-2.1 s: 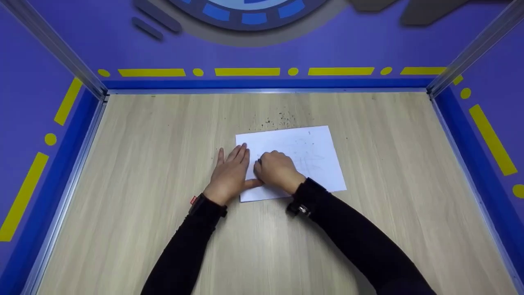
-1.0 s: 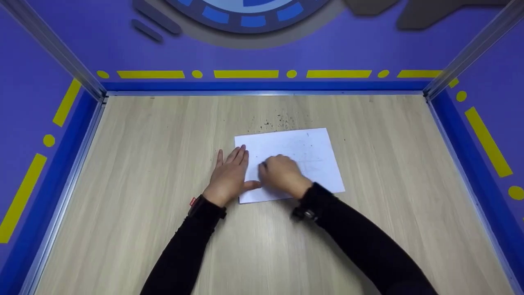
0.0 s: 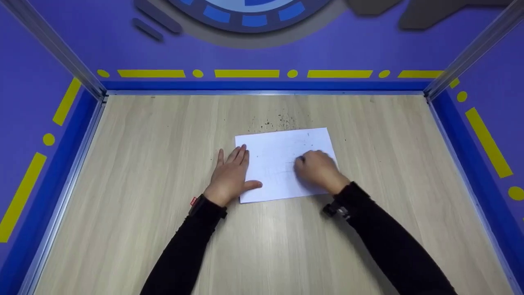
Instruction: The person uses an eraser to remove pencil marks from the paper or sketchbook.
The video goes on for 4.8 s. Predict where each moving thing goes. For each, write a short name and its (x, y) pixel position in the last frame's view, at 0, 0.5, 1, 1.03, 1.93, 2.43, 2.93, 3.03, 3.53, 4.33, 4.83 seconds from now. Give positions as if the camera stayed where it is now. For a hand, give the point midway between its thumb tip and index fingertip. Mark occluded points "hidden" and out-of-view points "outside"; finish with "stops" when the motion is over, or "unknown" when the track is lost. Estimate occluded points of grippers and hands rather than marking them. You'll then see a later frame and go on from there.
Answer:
small dark eraser: (301, 159) (256, 167) (320, 155) (321, 156) (274, 161) (325, 154) (255, 169) (257, 168) (318, 157) (265, 168) (320, 159)
right hand: (303, 169) (262, 177) (320, 166) (321, 165) (278, 171) (327, 164) (263, 178) (265, 178) (319, 167) (270, 178) (322, 169)

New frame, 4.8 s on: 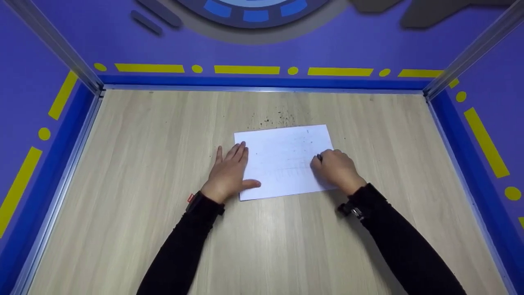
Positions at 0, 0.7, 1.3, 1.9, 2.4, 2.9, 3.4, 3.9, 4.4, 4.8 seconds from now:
small dark eraser: (319, 157) (272, 164) (315, 158) (264, 169) (322, 161) (253, 173) (310, 164) (303, 164) (270, 168) (325, 161)
right hand: (321, 167) (276, 174) (315, 169) (269, 180) (326, 170) (259, 185) (312, 174) (305, 173) (275, 177) (326, 170)

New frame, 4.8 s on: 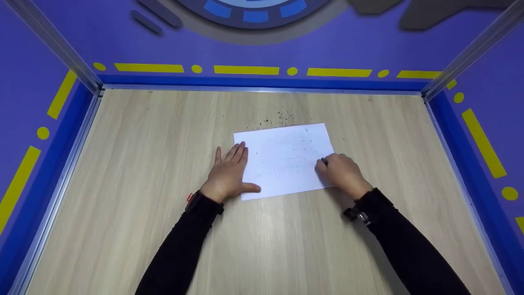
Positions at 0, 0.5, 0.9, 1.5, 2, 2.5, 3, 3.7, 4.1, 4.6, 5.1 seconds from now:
small dark eraser: (324, 161) (272, 171) (290, 168) (288, 174) (280, 173) (310, 166) (268, 177) (305, 169) (272, 174) (324, 167) (255, 172)
right hand: (325, 169) (276, 181) (293, 178) (290, 182) (284, 182) (311, 176) (273, 187) (306, 180) (278, 183) (326, 176) (260, 186)

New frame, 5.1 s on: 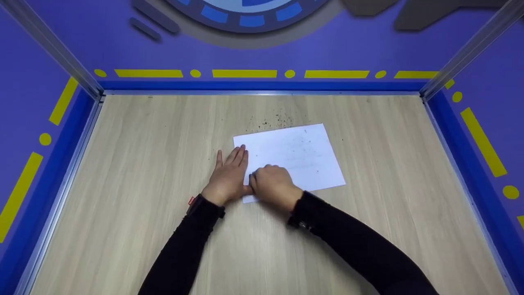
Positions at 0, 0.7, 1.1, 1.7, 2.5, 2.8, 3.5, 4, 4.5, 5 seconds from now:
small dark eraser: (254, 175) (320, 162) (252, 167) (324, 153) (261, 158) (311, 147) (257, 156) (302, 144) (285, 149) (277, 142)
right hand: (259, 188) (321, 171) (260, 176) (327, 162) (266, 166) (312, 157) (263, 162) (303, 154) (287, 155) (282, 150)

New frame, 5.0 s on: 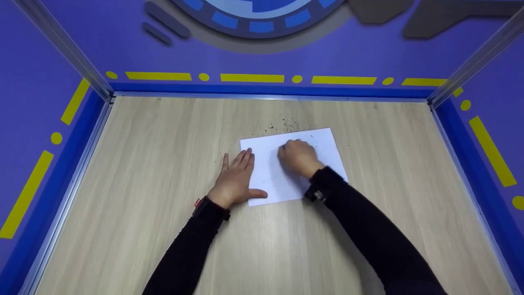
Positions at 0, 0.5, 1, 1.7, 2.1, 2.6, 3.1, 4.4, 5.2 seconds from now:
small dark eraser: (283, 147) (314, 142) (261, 146) (308, 136) (264, 172) (311, 166) (281, 177) (263, 167) (334, 154)
right hand: (288, 154) (315, 150) (266, 151) (310, 147) (269, 181) (314, 175) (286, 186) (268, 175) (335, 163)

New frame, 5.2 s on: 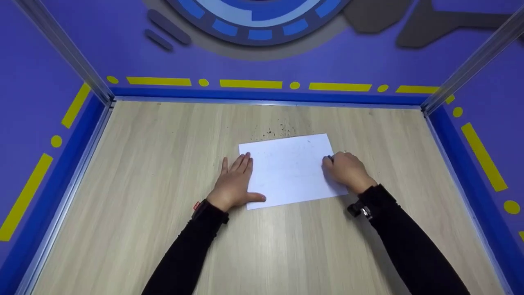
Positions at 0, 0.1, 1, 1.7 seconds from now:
small dark eraser: (330, 158) (324, 159) (312, 151) (341, 150)
right hand: (332, 167) (324, 169) (313, 160) (341, 159)

